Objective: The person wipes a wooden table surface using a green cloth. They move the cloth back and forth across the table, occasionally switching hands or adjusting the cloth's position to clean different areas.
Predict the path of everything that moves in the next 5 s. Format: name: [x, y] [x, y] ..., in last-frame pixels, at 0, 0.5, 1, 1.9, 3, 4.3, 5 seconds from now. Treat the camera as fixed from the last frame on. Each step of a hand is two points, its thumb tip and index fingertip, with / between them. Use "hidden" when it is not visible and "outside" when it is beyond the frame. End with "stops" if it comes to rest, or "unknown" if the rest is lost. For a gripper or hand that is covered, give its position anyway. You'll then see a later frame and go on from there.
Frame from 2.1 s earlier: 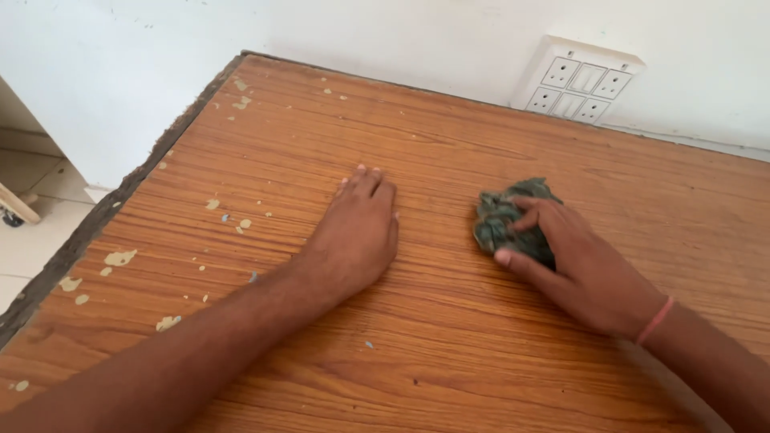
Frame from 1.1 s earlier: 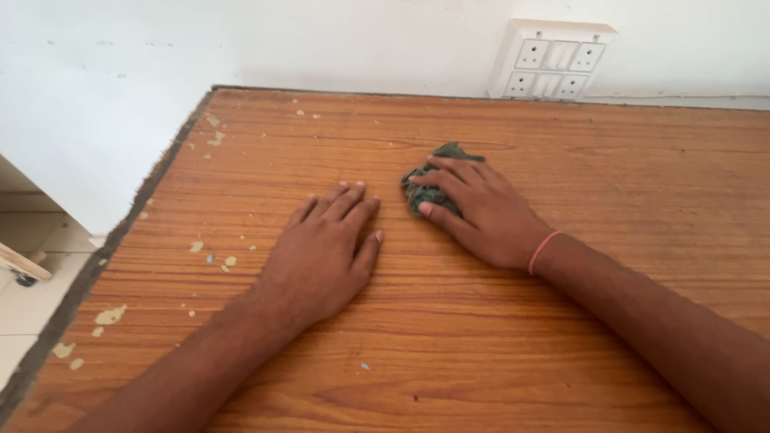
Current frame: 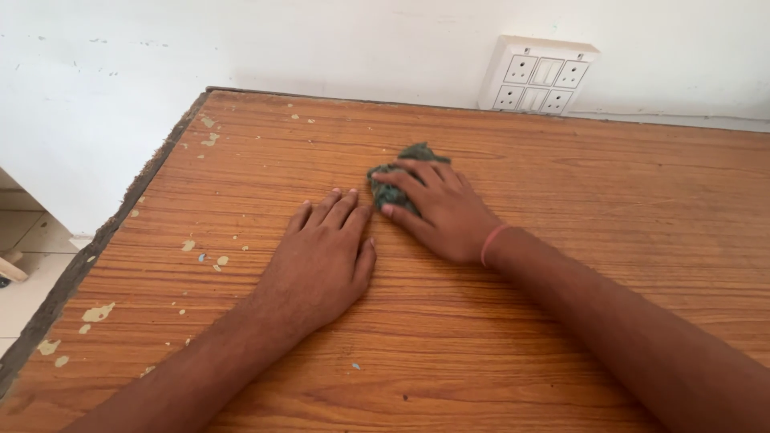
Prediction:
green cloth: [401, 179] [405, 136] [422, 114] [439, 160] [424, 131] [396, 243] [275, 129]
left hand: [368, 242]/[360, 205] [365, 245]/[359, 208] [369, 241]/[358, 204] [365, 241]/[350, 201] [373, 239]/[354, 194] [382, 273]/[416, 226] [290, 133]/[262, 114]
right hand: [386, 208]/[377, 177] [385, 158]/[384, 132] [398, 126]/[403, 111] [415, 166]/[435, 154] [415, 133]/[433, 121] [458, 225]/[455, 184] [427, 252]/[421, 222]

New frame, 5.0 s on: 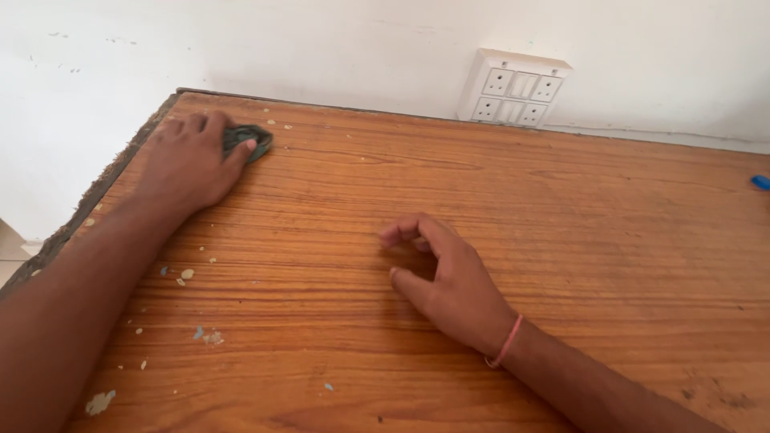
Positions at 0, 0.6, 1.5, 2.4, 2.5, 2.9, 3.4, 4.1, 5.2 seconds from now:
green cloth: [241, 141] [353, 163] [234, 125] [375, 221] [377, 246] [371, 311] [356, 312] [394, 341] [411, 404]
left hand: [256, 145]/[227, 124] [346, 169]/[343, 146] [236, 127]/[212, 99] [373, 191]/[371, 194] [373, 201]/[381, 218] [375, 247]/[374, 187] [313, 206]/[335, 198] [319, 257]/[320, 223] [321, 260]/[321, 225]
right hand: [397, 273]/[391, 241] [391, 271]/[385, 250] [384, 295]/[378, 274] [408, 245]/[412, 230] [399, 249]/[405, 222] [363, 292]/[359, 240] [345, 357]/[337, 307] [424, 382]/[379, 323] outside/[409, 372]

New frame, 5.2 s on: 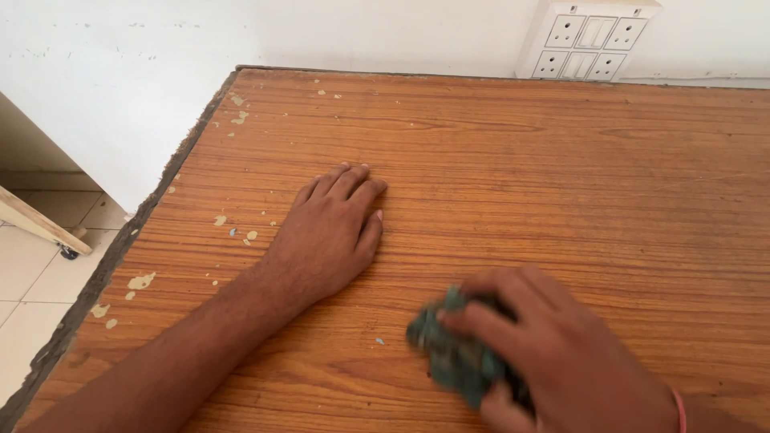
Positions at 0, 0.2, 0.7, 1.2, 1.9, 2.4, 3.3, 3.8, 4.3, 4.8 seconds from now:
green cloth: [463, 350] [421, 397] [489, 273] [477, 404] [487, 302] [479, 392] [522, 277] [463, 275] [359, 179] [428, 252]
left hand: [375, 215]/[375, 182] [376, 216]/[375, 184] [378, 218]/[377, 187] [377, 215]/[374, 186] [378, 216]/[375, 186] [378, 216]/[374, 186] [393, 217]/[385, 182] [476, 311]/[495, 227] [354, 198]/[355, 169] [418, 276]/[450, 259]
right hand: [493, 380]/[461, 320] outside/[404, 412] [503, 289]/[480, 244] [517, 427]/[504, 397] [503, 305]/[489, 276] [506, 405]/[486, 376] [519, 269]/[522, 246] [528, 295]/[515, 241] [522, 258]/[510, 260] [538, 254]/[522, 257]

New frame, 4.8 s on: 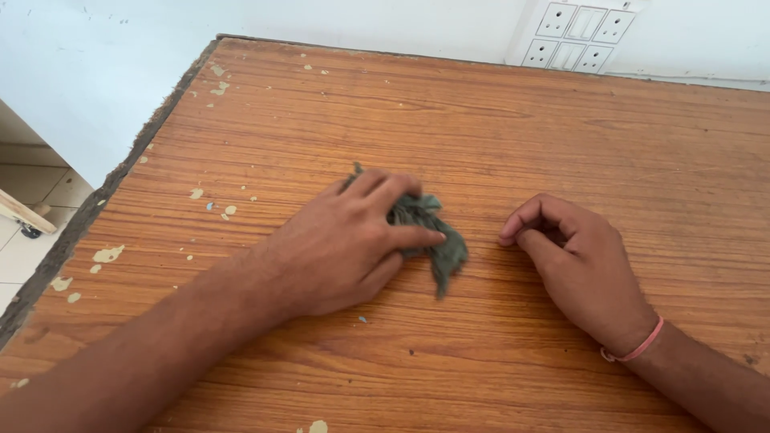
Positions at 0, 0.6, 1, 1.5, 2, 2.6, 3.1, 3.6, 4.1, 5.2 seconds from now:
green cloth: [415, 230] [322, 163] [438, 251] [261, 129] [384, 224] [297, 138] [436, 261] [314, 147] [469, 286] [446, 262]
left hand: [405, 253]/[437, 237] [336, 184]/[321, 162] [439, 299]/[462, 253] [291, 152]/[288, 141] [389, 263]/[396, 253] [317, 167]/[321, 153] [423, 307]/[451, 293] [329, 166]/[329, 150] [463, 338]/[486, 318] [443, 311]/[466, 288]
right hand: [524, 234]/[508, 237] [520, 237]/[507, 240] [520, 234]/[510, 239] [520, 231]/[507, 236] [520, 234]/[507, 240] [518, 232]/[505, 237] [519, 232]/[509, 238] [522, 232]/[510, 237] [539, 219]/[525, 223] [538, 221]/[523, 226]

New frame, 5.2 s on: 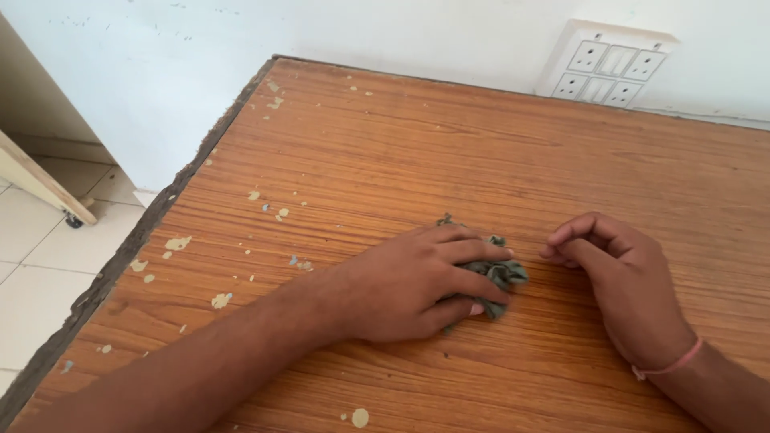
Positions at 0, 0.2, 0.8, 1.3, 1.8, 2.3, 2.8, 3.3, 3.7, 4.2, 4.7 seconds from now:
green cloth: [481, 272] [438, 210] [431, 219] [452, 163] [423, 192] [431, 147] [408, 99] [406, 134] [417, 158] [431, 105] [429, 86]
left hand: [477, 317]/[499, 298] [447, 251]/[455, 235] [436, 258]/[452, 244] [472, 190]/[474, 180] [432, 222]/[441, 203] [445, 165]/[450, 156] [430, 111]/[424, 103] [426, 152]/[422, 134] [431, 181]/[435, 159] [449, 116]/[447, 102] [445, 94]/[443, 82]
right hand: [569, 241]/[553, 245] [567, 240]/[551, 243] [574, 239]/[558, 243] [570, 239]/[554, 242] [569, 241]/[553, 243] [564, 238]/[550, 242] [555, 234]/[544, 242] [557, 240]/[543, 243] [558, 243]/[545, 249] [554, 243]/[548, 245] [548, 242]/[542, 251]

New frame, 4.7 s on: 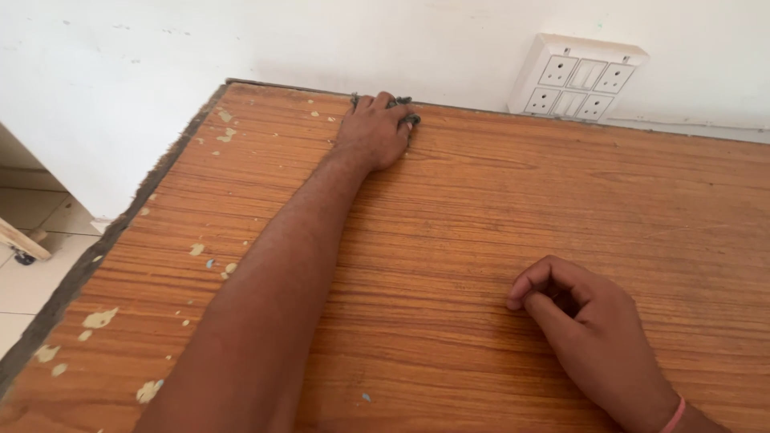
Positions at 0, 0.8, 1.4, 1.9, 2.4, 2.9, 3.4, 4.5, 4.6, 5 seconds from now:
green cloth: [391, 113] [334, 204] [252, 126] [334, 103] [410, 198] [476, 197] [400, 122] [463, 164] [460, 146] [374, 104]
left hand: [409, 122]/[406, 108] [348, 220]/[349, 169] [269, 132]/[265, 110] [351, 110]/[348, 98] [425, 222]/[433, 193] [484, 223]/[495, 201] [419, 132]/[416, 117] [479, 184]/[478, 162] [477, 162]/[475, 143] [395, 114]/[388, 99]
right hand: [527, 294]/[521, 303] [527, 309]/[513, 307] [523, 297]/[517, 300] [523, 296]/[520, 296] [515, 302]/[508, 306] [511, 299]/[508, 294] [510, 300]/[508, 304] [506, 298]/[507, 293] stops

